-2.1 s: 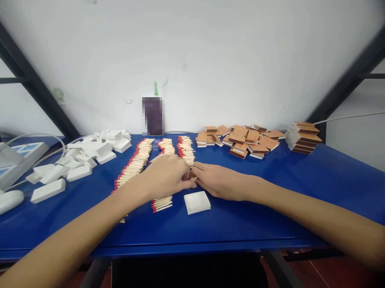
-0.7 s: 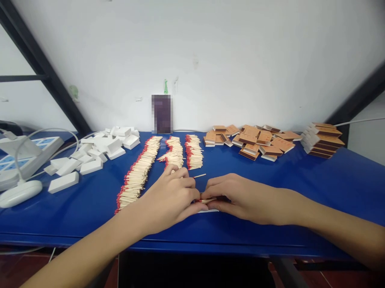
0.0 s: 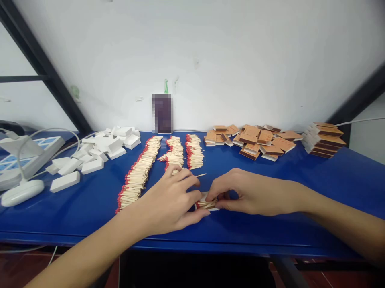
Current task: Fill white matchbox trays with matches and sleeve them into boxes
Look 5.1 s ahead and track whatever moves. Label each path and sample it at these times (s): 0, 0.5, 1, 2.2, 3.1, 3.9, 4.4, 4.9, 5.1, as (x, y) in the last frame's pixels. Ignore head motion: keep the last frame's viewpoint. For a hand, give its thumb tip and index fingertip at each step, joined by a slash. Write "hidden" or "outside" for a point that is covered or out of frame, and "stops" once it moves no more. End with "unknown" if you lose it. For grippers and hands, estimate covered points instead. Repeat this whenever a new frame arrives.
white matchbox tray: (207, 203) (206, 202) (203, 200) (204, 211) (201, 208) (203, 211) (203, 211) (206, 214) (206, 213)
bunch of red-tipped matches: (206, 204) (204, 204) (202, 204) (205, 216) (203, 215) (204, 215) stops
left hand: (208, 210)/(198, 202) (203, 209)/(200, 200) (203, 207)/(197, 202) (202, 218)/(201, 213) (199, 220)/(201, 214) (199, 218)/(202, 214) (199, 218)/(200, 214) (201, 220)/(202, 215) (202, 220)/(203, 215)
right hand: (218, 206)/(207, 210) (211, 205)/(206, 212) (215, 209)/(208, 217) (199, 173)/(196, 172) (197, 172)/(195, 169) (200, 172)/(197, 172) (202, 174)/(198, 175) stops

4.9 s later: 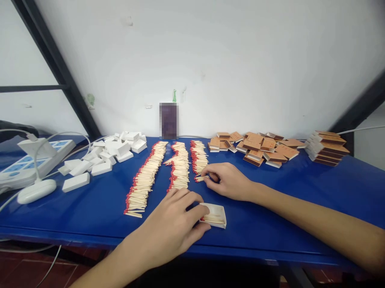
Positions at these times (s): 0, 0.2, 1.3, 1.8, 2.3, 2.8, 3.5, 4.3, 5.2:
right hand: (208, 180)/(203, 180) (208, 180)/(203, 179) (206, 180)/(202, 180) (207, 180)/(203, 181) (207, 180)/(203, 180) (206, 180)/(202, 180) (206, 179)/(202, 180) (206, 172)/(204, 176) (207, 174)/(204, 177)

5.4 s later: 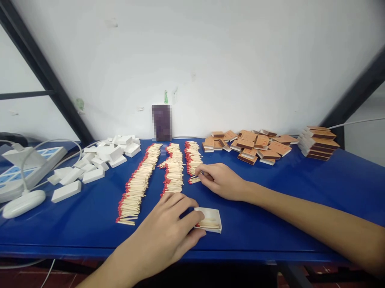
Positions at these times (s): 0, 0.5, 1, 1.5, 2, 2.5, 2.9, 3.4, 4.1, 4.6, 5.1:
bunch of red-tipped matches: (195, 180) (196, 180) (198, 184) (198, 185) (198, 185) (198, 185) (198, 185) (198, 185) (199, 188) stops
right hand: (202, 177)/(198, 179) (200, 180)/(198, 182) (200, 186)/(203, 187) (199, 182)/(204, 186) (199, 182)/(203, 185) (197, 182)/(203, 184) (197, 190)/(202, 185) (196, 186)/(202, 185) (197, 190)/(203, 189) (201, 174)/(201, 175) (201, 175)/(201, 177)

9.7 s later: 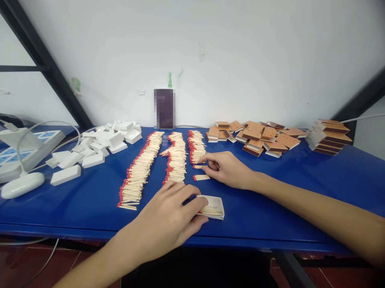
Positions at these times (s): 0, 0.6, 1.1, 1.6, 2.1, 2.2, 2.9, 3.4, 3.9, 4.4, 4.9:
right hand: (204, 168)/(199, 166) (204, 168)/(201, 168) (204, 168)/(203, 170) (205, 167)/(203, 170) (205, 168)/(198, 169) (205, 168)/(198, 169) (203, 167)/(203, 171) stops

